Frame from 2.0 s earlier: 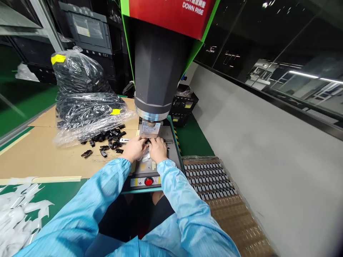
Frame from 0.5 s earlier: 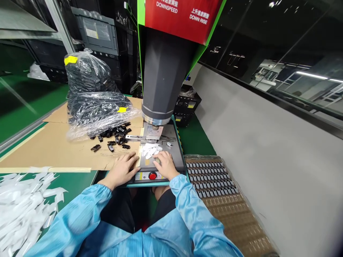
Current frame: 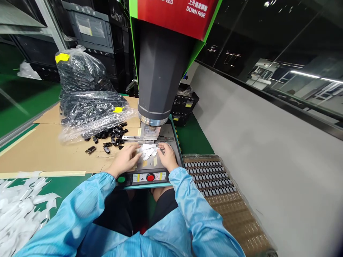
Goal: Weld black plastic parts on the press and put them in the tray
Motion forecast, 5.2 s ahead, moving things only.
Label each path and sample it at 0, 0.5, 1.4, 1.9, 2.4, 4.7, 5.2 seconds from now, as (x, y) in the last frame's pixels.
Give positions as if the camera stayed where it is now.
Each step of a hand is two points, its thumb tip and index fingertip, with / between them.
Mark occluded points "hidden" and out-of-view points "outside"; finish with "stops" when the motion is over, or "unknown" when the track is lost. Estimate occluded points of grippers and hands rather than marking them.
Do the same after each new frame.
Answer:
black plastic part: hidden (147, 138) (148, 169) (146, 175) (145, 176) hidden hidden
black plastic part: hidden (154, 138) (154, 171) (157, 175) (157, 176) hidden hidden
left hand: (141, 154)/(141, 147) (153, 140)/(150, 136) (150, 174)/(148, 169) (145, 174)/(150, 170) (146, 176)/(151, 171) unknown
right hand: (158, 151)/(158, 145) (151, 138)/(154, 133) (151, 174)/(154, 166) (158, 173)/(157, 166) (157, 174)/(157, 168) (236, 202)/(238, 199) (236, 205)/(238, 200)

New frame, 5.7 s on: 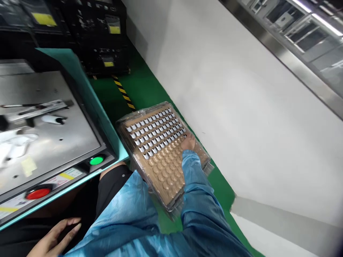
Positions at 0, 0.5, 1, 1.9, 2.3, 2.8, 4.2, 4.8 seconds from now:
right hand: (187, 139)/(188, 135) (112, 135)/(107, 132) (39, 135)/(39, 132) (5, 114)/outside (1, 127)/outside outside (72, 140)/(68, 135) (71, 138)/(68, 133)

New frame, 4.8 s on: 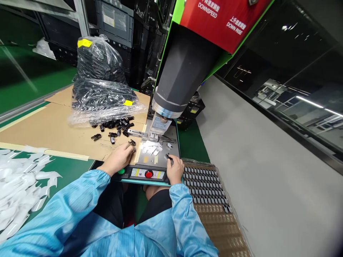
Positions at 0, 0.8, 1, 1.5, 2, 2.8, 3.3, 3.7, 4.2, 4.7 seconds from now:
black plastic part: (132, 143) (141, 144) (151, 135) (153, 137) (153, 135) hidden hidden hidden (152, 136) (152, 147)
black plastic part: (169, 158) (156, 137) (156, 136) (157, 137) (158, 136) hidden hidden hidden (158, 137) (160, 148)
left hand: (132, 152)/(133, 154) (140, 147)/(142, 144) (150, 137)/(150, 136) (152, 142)/(152, 135) (128, 168)/(134, 156) (134, 162)/(137, 152) (136, 152)/(136, 145) (148, 153)/(149, 149) (154, 139)/(154, 135) (154, 151)/(152, 146)
right hand: (170, 159)/(169, 156) (157, 142)/(156, 135) (158, 143)/(156, 135) (158, 145)/(158, 136) (176, 175)/(176, 163) (172, 169)/(171, 161) (159, 155)/(157, 146) (159, 154)/(157, 145) (155, 138)/(159, 135) (158, 151)/(159, 145)

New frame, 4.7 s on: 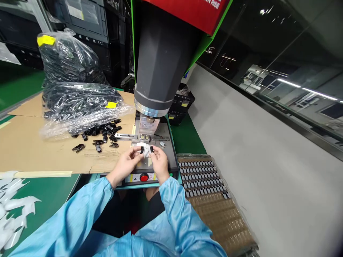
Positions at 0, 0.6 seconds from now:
black plastic part: (142, 150) (140, 169)
black plastic part: (152, 149) (146, 169)
left hand: (145, 154)/(143, 148) (143, 175)/(141, 167)
right hand: (150, 152)/(151, 146) (144, 172)/(146, 164)

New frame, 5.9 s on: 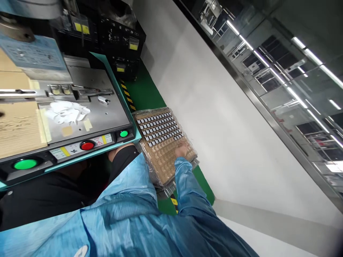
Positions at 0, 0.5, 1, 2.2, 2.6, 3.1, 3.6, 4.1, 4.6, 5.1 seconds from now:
small white plastic insert: hidden hidden hidden hidden (67, 100) (42, 112) (36, 113) (53, 84) hidden hidden
small white plastic insert: hidden hidden hidden (86, 103) (94, 99) (94, 99) (84, 96) (67, 86) hidden hidden
right hand: (179, 146)/(179, 142) (152, 124)/(150, 120) (84, 108)/(82, 104) (92, 104)/(87, 97) (97, 101)/(92, 95) (97, 101)/(93, 95) (88, 95)/(83, 93) (75, 98)/(64, 84) (74, 103)/(63, 83) (24, 108)/(20, 102)

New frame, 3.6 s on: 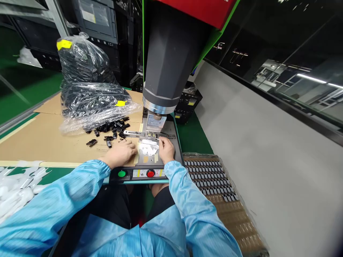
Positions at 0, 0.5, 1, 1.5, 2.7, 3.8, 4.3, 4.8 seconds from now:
black plastic part: hidden hidden hidden (113, 141) (132, 145) (149, 136) (151, 134) hidden
small white plastic insert: (136, 147) (149, 133) hidden hidden hidden hidden hidden hidden
small white plastic insert: (159, 141) (153, 134) hidden hidden hidden hidden hidden hidden
left hand: (132, 153)/(135, 156) (148, 138)/(152, 138) (149, 140)/(153, 135) (118, 142)/(114, 138) (130, 151)/(134, 146) (152, 139)/(152, 133) (123, 171)/(129, 154) (132, 165)/(132, 153)
right hand: (161, 141)/(159, 138) (154, 141)/(152, 133) (152, 144)/(152, 132) (133, 143)/(133, 140) (154, 138)/(154, 134) (156, 141)/(154, 133) (177, 171)/(176, 157) (166, 164)/(167, 153)

